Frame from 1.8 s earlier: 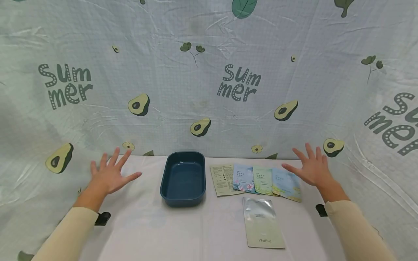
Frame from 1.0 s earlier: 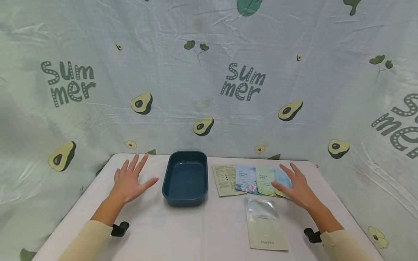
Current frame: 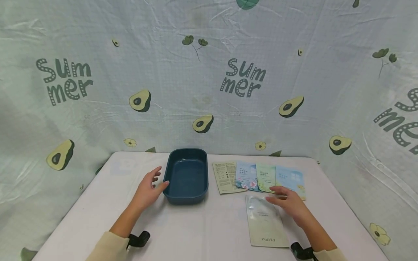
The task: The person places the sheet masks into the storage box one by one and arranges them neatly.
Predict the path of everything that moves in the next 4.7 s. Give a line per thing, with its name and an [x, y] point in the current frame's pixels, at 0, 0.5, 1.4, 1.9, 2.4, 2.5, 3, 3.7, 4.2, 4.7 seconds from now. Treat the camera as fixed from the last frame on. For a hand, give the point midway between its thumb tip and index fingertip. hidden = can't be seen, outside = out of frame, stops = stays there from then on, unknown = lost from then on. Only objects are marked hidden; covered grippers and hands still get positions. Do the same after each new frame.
silver sheet mask packet: [266, 220] [266, 220] [266, 220] [266, 220] [266, 220] [266, 220] [266, 220] [262, 221] [250, 215] [242, 208]
right hand: [265, 193] [265, 200] [264, 204] [263, 204] [264, 204] [264, 203] [263, 201] [259, 202] [249, 195] [243, 189]

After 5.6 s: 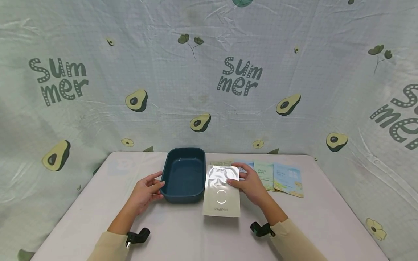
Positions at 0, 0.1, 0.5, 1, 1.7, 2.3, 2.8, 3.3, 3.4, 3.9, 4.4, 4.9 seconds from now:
silver sheet mask packet: [223, 190] [220, 188] [211, 180] [201, 174] [193, 171] [189, 172] [188, 175] [187, 175] [187, 175] [187, 177] [186, 181] [186, 181]
right hand: [226, 173] [223, 171] [215, 163] [207, 158] [200, 155] [194, 156] [191, 158] [193, 160] [193, 161] [194, 161] [196, 162] [204, 162]

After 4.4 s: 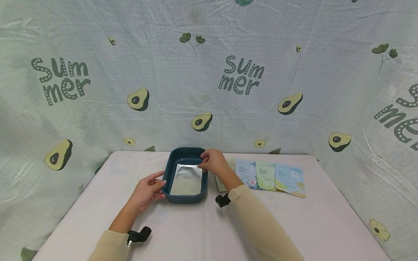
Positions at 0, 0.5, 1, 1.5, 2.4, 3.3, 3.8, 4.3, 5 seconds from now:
right hand: [197, 162] [205, 161] [216, 168] [233, 173] [266, 177] [289, 168] [288, 167] [291, 170] [292, 172]

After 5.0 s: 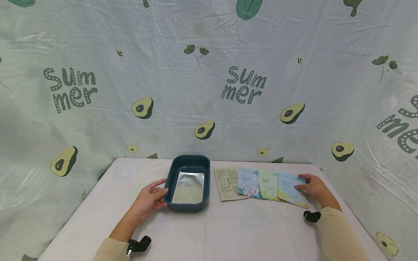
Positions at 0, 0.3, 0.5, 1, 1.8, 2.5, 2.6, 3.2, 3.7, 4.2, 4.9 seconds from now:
light blue and yellow sheet mask packet: [293, 189] [293, 189] [292, 189] [293, 190] [290, 194] [285, 195] [284, 195] [276, 197] [268, 197] [258, 195] [245, 191]
right hand: [295, 182] [296, 182] [295, 181] [300, 180] [296, 185] [291, 185] [290, 185] [281, 185] [272, 185] [264, 183] [251, 179]

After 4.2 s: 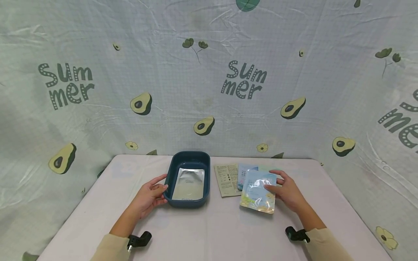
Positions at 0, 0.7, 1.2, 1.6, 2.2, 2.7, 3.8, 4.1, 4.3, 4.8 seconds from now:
light blue and yellow sheet mask packet: [259, 191] [246, 187] [236, 185] [227, 182] [214, 179] [202, 177] [189, 179] stops
right hand: [264, 178] [251, 174] [240, 171] [232, 168] [219, 165] [208, 163] [193, 163] [192, 166] [192, 167] [196, 168]

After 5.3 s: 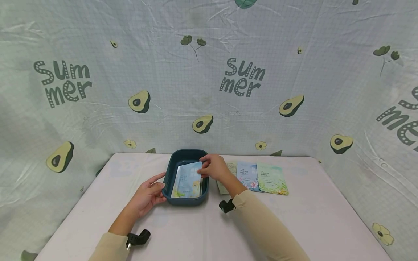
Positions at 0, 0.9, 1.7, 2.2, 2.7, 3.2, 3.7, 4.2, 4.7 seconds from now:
right hand: [196, 166] [202, 169] [221, 170] [235, 172] [252, 170] [264, 168] [269, 166] stops

